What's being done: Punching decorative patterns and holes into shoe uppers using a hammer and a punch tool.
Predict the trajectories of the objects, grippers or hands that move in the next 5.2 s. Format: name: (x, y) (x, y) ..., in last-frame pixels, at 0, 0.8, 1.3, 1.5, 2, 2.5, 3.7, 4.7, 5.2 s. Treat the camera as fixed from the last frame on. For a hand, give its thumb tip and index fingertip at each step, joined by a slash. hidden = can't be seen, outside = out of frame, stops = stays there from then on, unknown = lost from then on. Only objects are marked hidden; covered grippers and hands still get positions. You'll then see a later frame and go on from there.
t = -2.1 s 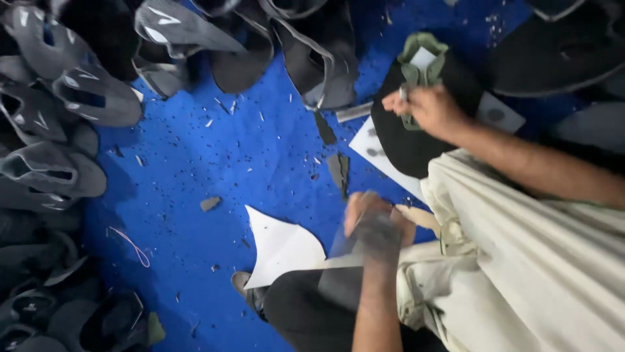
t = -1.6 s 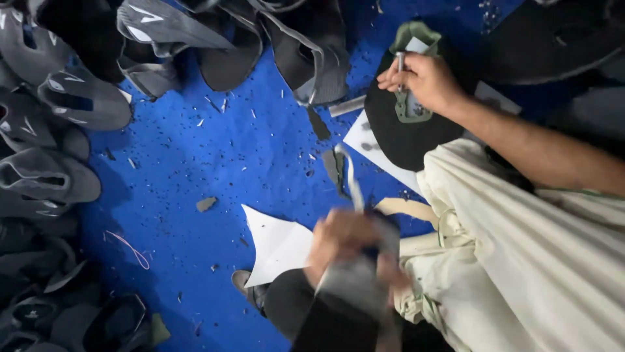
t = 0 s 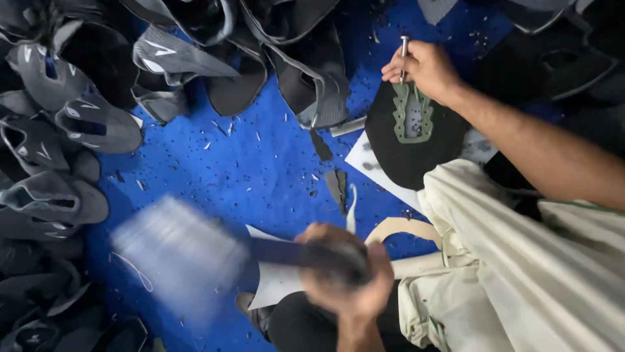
flat metal hammer bar with wrapped handle: (264, 252) (367, 264) (367, 264) (367, 264) (367, 264) (367, 264) hidden (404, 178) (303, 256)
thin metal hole punch: (403, 59) (473, 48) (459, 76) (438, 89) (437, 67) (436, 42) (462, 95) (435, 92) (422, 91)
black shoe upper with green trim: (414, 132) (414, 132) (310, 163) (156, 265) stops
grey shoe upper with white logos: (311, 78) (311, 78) (311, 78) (311, 78) (411, 128) (401, 54) (417, 121) stops
left hand: (386, 237)/(356, 235) (381, 199)/(348, 181) (319, 207)/(304, 204) (323, 201)/(291, 197) (407, 198)/(410, 175) (374, 91)/(374, 65) (413, 218)/(410, 198) (424, 216)/(398, 207) (404, 243)/(357, 232)
right hand: (397, 54)/(395, 60) (456, 57)/(447, 50) (451, 70)/(434, 76) (426, 92)/(412, 94) (435, 128)/(428, 118) (437, 50)/(411, 11) (454, 109)/(445, 101) (425, 125)/(407, 117) (412, 91)/(408, 96)

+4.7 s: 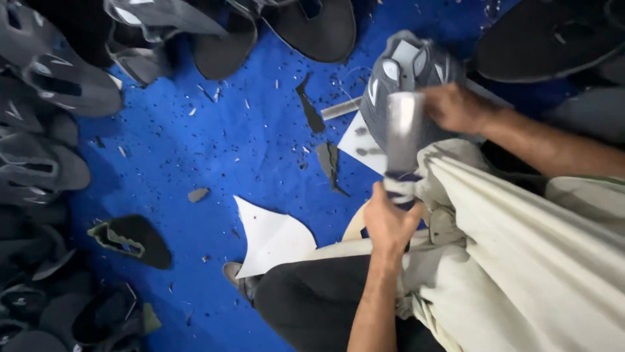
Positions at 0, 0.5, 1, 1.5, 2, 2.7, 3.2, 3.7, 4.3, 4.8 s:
flat metal hammer bar with wrapped handle: (402, 161) (297, 242) (371, 155) (383, 158) (381, 160) (390, 199) (382, 226) (377, 249) (359, 252) (359, 252)
thin metal hole punch: (438, 71) (424, 69) (421, 57) (432, 48) (431, 35) (492, 10) (436, 149) (444, 144) (433, 156) (433, 156)
left hand: (419, 201)/(393, 191) (404, 229)/(354, 216) (408, 191)/(384, 188) (414, 189)/(389, 182) (410, 186)/(388, 180) (413, 250)/(384, 232) (405, 271)/(367, 255) (402, 295)/(360, 269) (329, 253)/(323, 223) outside
right hand: (424, 107)/(406, 97) (413, 69)/(409, 74) (416, 70)/(405, 73) (424, 52)/(424, 62) (426, 33)/(423, 42) outside/(482, 11) (431, 147)/(424, 158) (437, 144)/(431, 151) (423, 157)/(419, 165) (427, 162)/(422, 169)

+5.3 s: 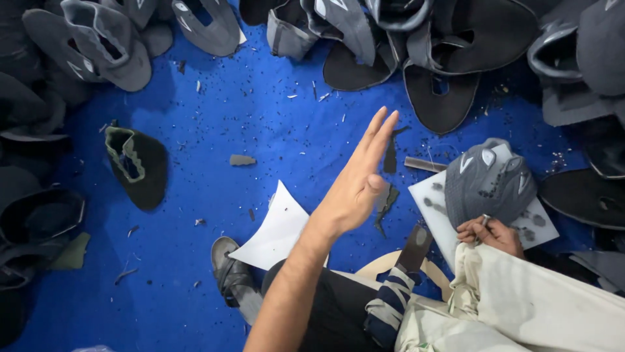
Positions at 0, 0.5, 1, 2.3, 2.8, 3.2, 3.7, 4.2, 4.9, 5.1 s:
thin metal hole punch: (481, 227) (482, 226) (482, 227) (484, 225) (493, 211) (476, 212) (464, 220) (470, 220) stops
left hand: (377, 180)/(391, 113) (385, 203)/(408, 144) (385, 219)/(383, 238) unknown
right hand: (477, 227)/(466, 231) (477, 227)/(465, 231) (474, 225)/(463, 229) (479, 220)/(468, 225) (484, 214)/(472, 219) (473, 209)/(460, 213) (462, 216)/(451, 224) (467, 218)/(455, 223) stops

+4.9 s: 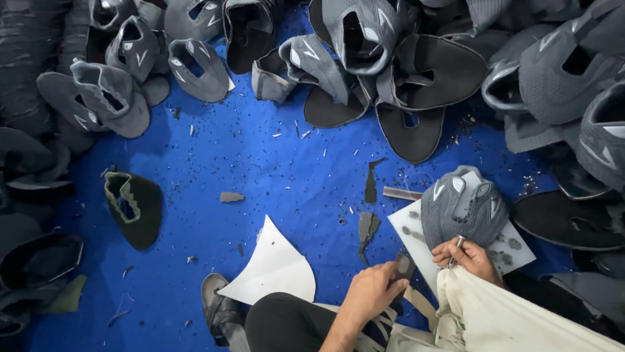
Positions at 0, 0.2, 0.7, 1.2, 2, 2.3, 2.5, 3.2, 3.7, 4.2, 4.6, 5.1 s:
flat metal hammer bar with wrapped handle: (398, 284) (398, 284) (398, 284) (398, 284) (398, 284) (398, 284) (398, 284) (402, 283) (405, 283) (410, 290) (439, 242) (436, 239)
thin metal hole punch: (456, 250) (457, 253) (457, 252) (455, 254) (453, 255) (457, 258) (457, 255) (462, 252) (535, 192) (459, 199) (453, 199) (467, 193)
left hand: (407, 283)/(396, 271) (394, 246)/(390, 220) (440, 229)/(446, 205) (390, 265)/(386, 251) (339, 20)/(325, 35) unknown
right hand: (452, 247)/(442, 253) (451, 249)/(441, 256) (452, 247)/(442, 253) (451, 250)/(440, 256) (452, 252)/(440, 257) (454, 249)/(444, 256) (453, 247)/(443, 254) (463, 246)/(448, 251) (526, 188)/(520, 182) (453, 200)/(450, 200) (454, 203)/(447, 201) (460, 196)/(456, 196)

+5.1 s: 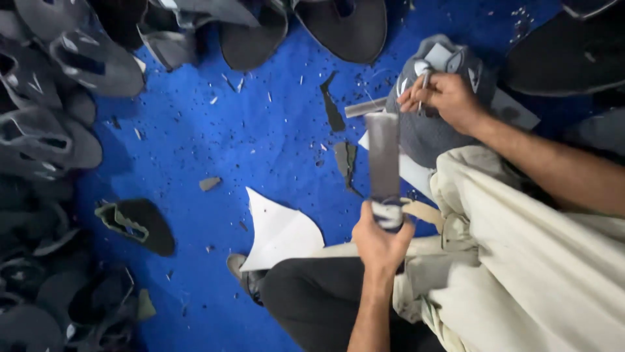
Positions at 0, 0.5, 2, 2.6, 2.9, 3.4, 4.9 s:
flat metal hammer bar with wrapped handle: (385, 181) (352, 287) (375, 170) (379, 179) (378, 241) stops
thin metal hole punch: (423, 90) (411, 96) (425, 41) (439, 54) (508, 55) (482, 72) (476, 28)
grey shoe upper with white logos: (439, 106) (439, 106) (439, 106) (439, 106) (439, 106) (322, 86) hidden
grey shoe upper with white logos: outside outside outside outside outside outside (435, 38)
left hand: (411, 214)/(390, 208) (399, 242)/(366, 240) (403, 203)/(383, 199) (398, 218)/(379, 206) (382, 200)/(353, 182) (314, 100)/(288, 75) (389, 90)/(400, 60)
right hand: (416, 98)/(411, 98) (412, 103)/(403, 105) (414, 49)/(412, 51) (437, 59)/(430, 56) (483, 62)/(478, 53) (466, 74)/(453, 73) (479, 51)/(451, 14)

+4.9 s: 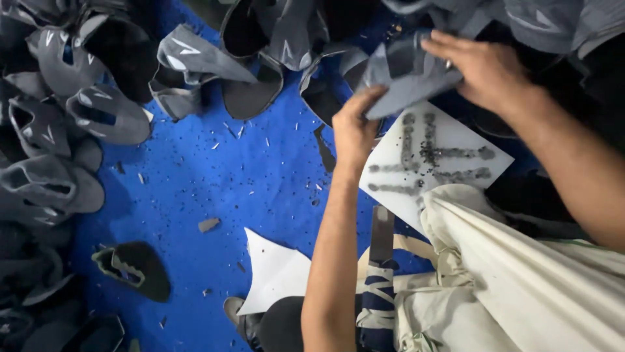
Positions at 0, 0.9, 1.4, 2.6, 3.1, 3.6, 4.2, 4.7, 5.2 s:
flat metal hammer bar with wrapped handle: (381, 259) (383, 238) (332, 204) (341, 193) (370, 176) (382, 175) (373, 193) (362, 289) (352, 286)
thin metal hole punch: (448, 65) (426, 122) (417, 135) (424, 106) (425, 87) (424, 88) (434, 85) (400, 132) (396, 131)
grey shoe upper with white logos: (410, 76) (419, 134) stops
left hand: (376, 121)/(383, 95) (400, 272)/(369, 236) (410, 281)/(363, 235) (411, 227)/(373, 217) (418, 216)/(387, 206) (415, 218)/(390, 211) (401, 229)/(382, 221) (388, 257)/(361, 254) (397, 226)/(377, 222)
right hand: (453, 83)/(425, 54) (422, 129)/(420, 128) (415, 141)/(406, 136) (418, 109)/(415, 111) (422, 89)/(417, 91) (425, 81)/(420, 85) (436, 75)/(430, 82) (398, 136)/(390, 136) (398, 142)/(386, 136)

